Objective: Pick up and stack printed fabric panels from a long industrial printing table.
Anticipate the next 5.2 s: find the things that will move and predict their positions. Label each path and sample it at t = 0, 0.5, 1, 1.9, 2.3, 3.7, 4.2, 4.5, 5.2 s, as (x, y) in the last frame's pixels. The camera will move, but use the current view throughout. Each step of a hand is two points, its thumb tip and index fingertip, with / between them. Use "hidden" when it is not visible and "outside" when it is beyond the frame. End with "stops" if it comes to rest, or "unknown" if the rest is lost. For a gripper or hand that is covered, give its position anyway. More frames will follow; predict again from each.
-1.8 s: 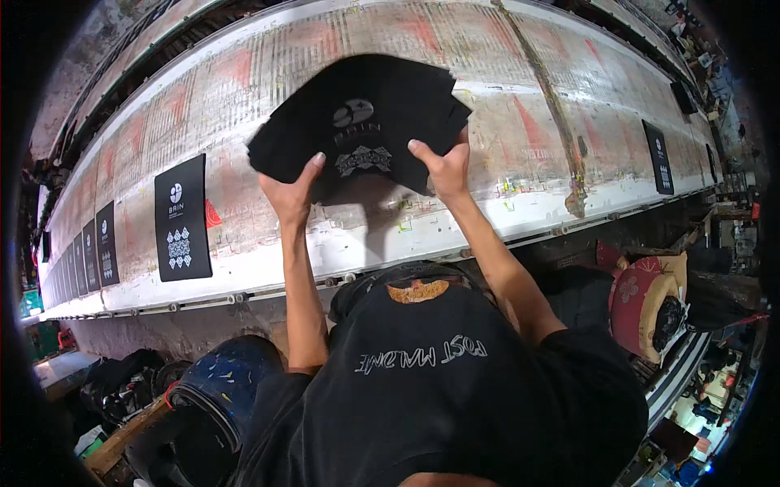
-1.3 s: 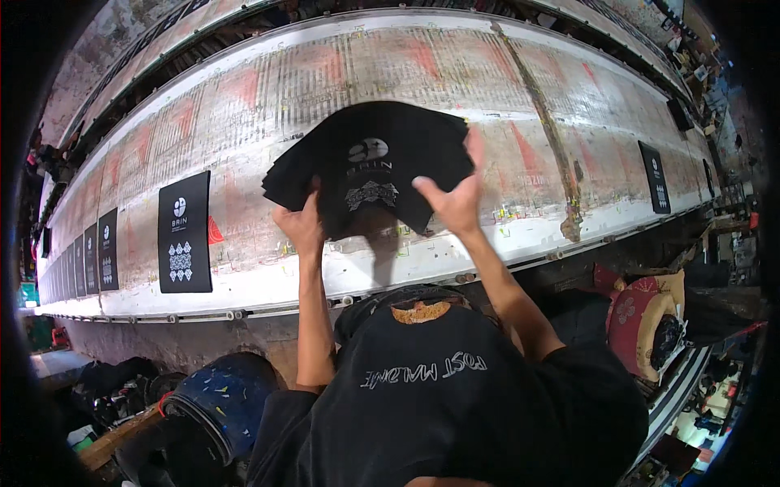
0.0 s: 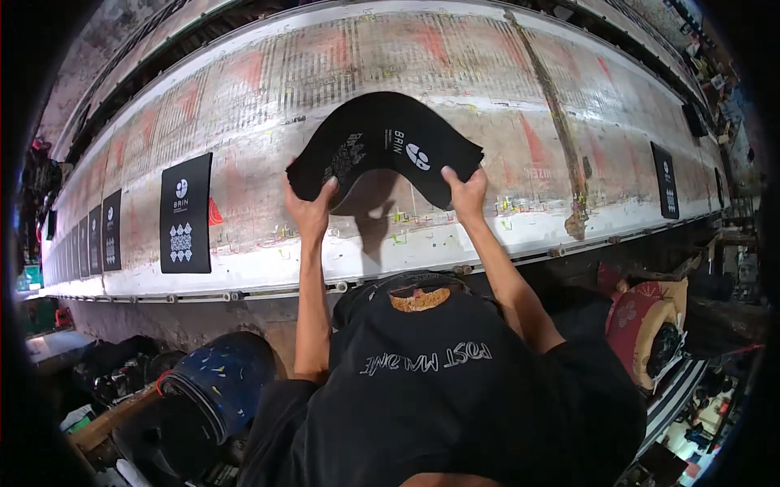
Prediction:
stack of black printed fabric panels: (384, 136) (389, 138) (393, 150) (404, 158) (404, 155) (416, 191) (458, 176) (472, 181) (472, 181)
left hand: (326, 178)/(312, 166) (329, 184)/(318, 171) (337, 190)/(320, 173) (329, 177)/(331, 160) (332, 175)/(335, 156) (381, 227)/(372, 224) (422, 213)/(408, 215) (360, 183)/(333, 179) unknown
right hand: (449, 165)/(454, 163) (453, 173)/(456, 165) (455, 179)/(462, 173) (465, 184)/(475, 174) (466, 181)/(476, 173) (454, 231)/(465, 218) (496, 196)/(505, 185) (509, 193)/(520, 176) unknown

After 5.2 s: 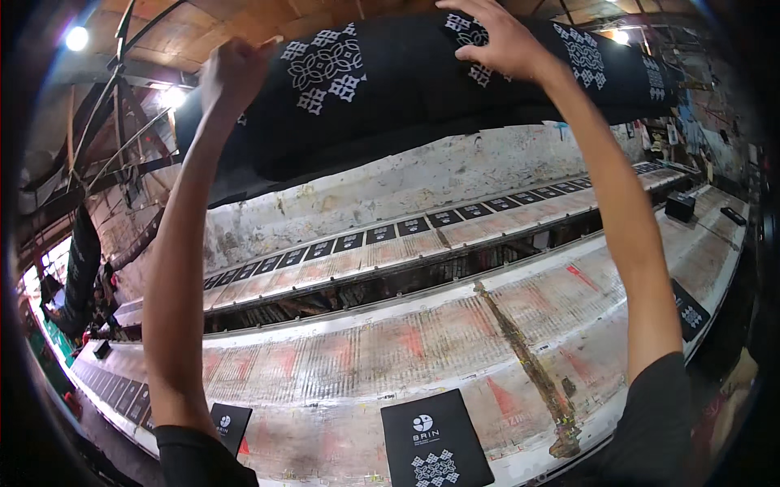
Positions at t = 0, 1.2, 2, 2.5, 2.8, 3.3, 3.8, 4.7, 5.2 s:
stack of black printed fabric panels: (329, 79) (446, 55) (447, 54) (439, 49) (385, 54) (284, 91) (242, 101) (312, 108) (233, 125)
left hand: (283, 42)/(259, 60) (383, 14)/(380, 19) (390, 15)/(380, 14) (394, 16)/(373, 19) (337, 14)/(321, 19) (231, 80)/(223, 86) (187, 106)/(186, 116) (266, 78)/(272, 70) (183, 108)/(188, 114)
right hand: (470, 59)/(453, 6) (521, 10)/(522, 14) (549, 13)/(551, 14) (525, 6)/(524, 3) (524, 11)/(520, 7) (524, 19)/(525, 19) (498, 2)/(502, 0) (448, 4)/(453, 4) (440, 9)/(436, 11)

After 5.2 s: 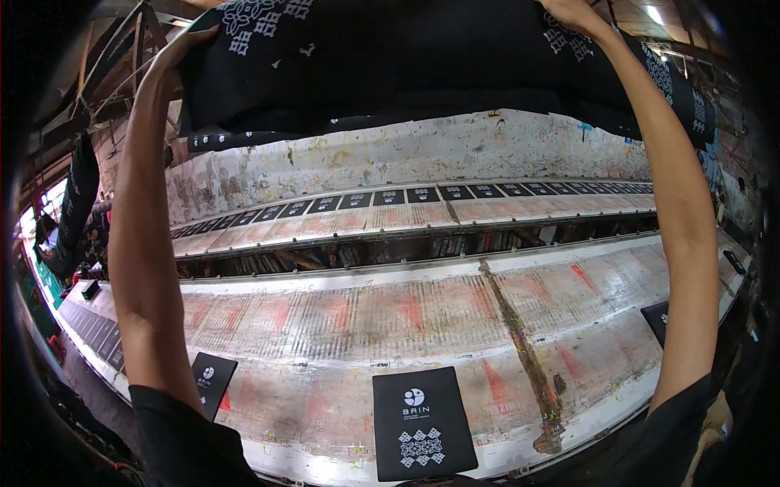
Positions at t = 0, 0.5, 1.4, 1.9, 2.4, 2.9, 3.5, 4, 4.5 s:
stack of black printed fabric panels: (274, 55) (327, 60) (188, 145) (297, 342) (467, 417) (539, 391) (539, 341) (550, 338) (553, 340)
left hand: (223, 28)/(225, 37) outside (112, 202)/(122, 186) (234, 354)/(219, 323) (418, 403)/(413, 397) (514, 412)/(505, 411) (529, 383)/(523, 380) (540, 367)/(532, 363) (548, 356)/(535, 348)
right hand: outside outside outside (377, 319)/(369, 300) (516, 387)/(508, 381) (574, 394)/(572, 384) (569, 378)/(570, 367) (583, 351)/(580, 352) (575, 357)/(576, 356)

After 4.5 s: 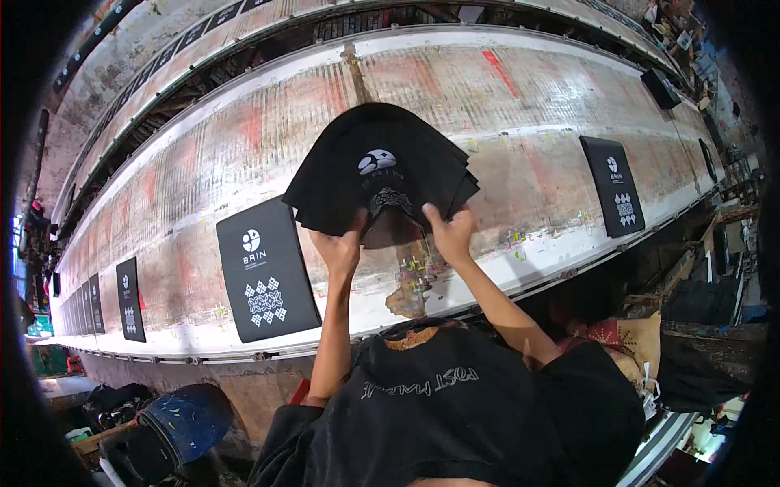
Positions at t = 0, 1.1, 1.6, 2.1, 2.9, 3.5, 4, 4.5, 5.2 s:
stack of black printed fabric panels: (380, 173) (385, 177) (383, 180) (388, 196) (389, 224) (386, 221) (279, 258) (260, 263) (262, 273)
left hand: (359, 205)/(336, 192) (334, 231)/(313, 217) (327, 222)/(314, 212) (326, 226)/(313, 217) (347, 272)/(339, 275) (344, 241)/(337, 238) (265, 273)/(260, 265) (231, 287)/(228, 279) (247, 315)/(241, 313)
right hand: (428, 201)/(434, 198) (449, 92)/(431, 81) (464, 190)/(469, 177) (464, 206)/(472, 193) (444, 239)/(458, 228) (438, 253)/(440, 258) (344, 283)/(351, 284) (326, 281)/(329, 281) (317, 298)/(327, 286)

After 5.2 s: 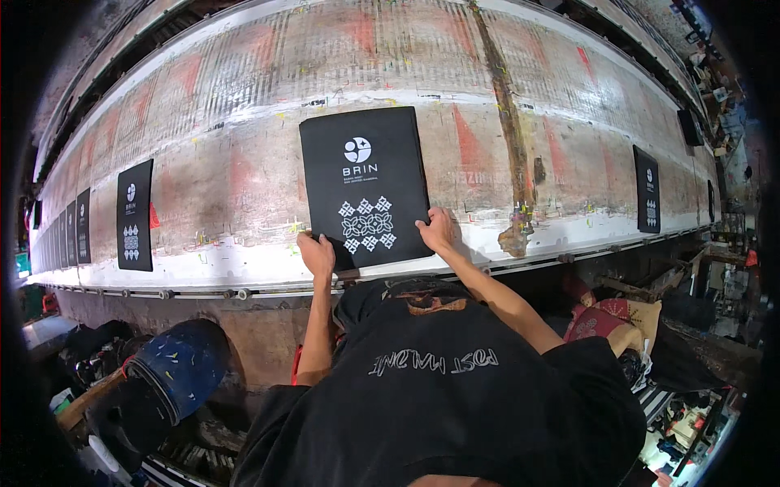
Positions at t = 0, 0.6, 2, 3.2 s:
stack of black printed fabric panels: (364, 186) (385, 185) stops
left hand: (322, 236)/(311, 234) (322, 203)/(296, 191) unknown
right hand: (419, 223)/(430, 213) (450, 200)/(456, 183) unknown

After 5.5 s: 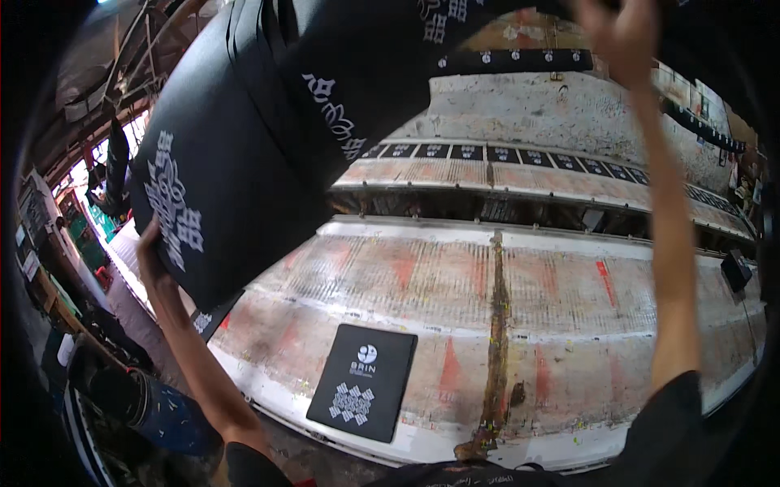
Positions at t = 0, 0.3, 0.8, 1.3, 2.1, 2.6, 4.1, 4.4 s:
loose bunch of black printed fabric panels: (232, 177) (359, 301) (478, 391) (500, 365) (471, 392) (459, 405) stops
single black printed fabric panel: hidden (477, 126) (575, 360) (575, 360) (575, 360) (575, 360) (545, 377) (544, 379)
left hand: (156, 224)/(166, 204) (259, 314)/(254, 288) (438, 364)/(434, 352) (465, 358)/(461, 341) (425, 412)/(422, 412) (402, 403)/(416, 407) (442, 415)/(430, 400) (445, 415)/(436, 404)
right hand: (521, 43)/(532, 10) (506, 276)/(491, 219) (531, 377)/(520, 379) (581, 407)/(580, 397) (508, 347)/(499, 337) (499, 405)/(505, 402) (570, 397)/(577, 397) (587, 400)/(590, 406)

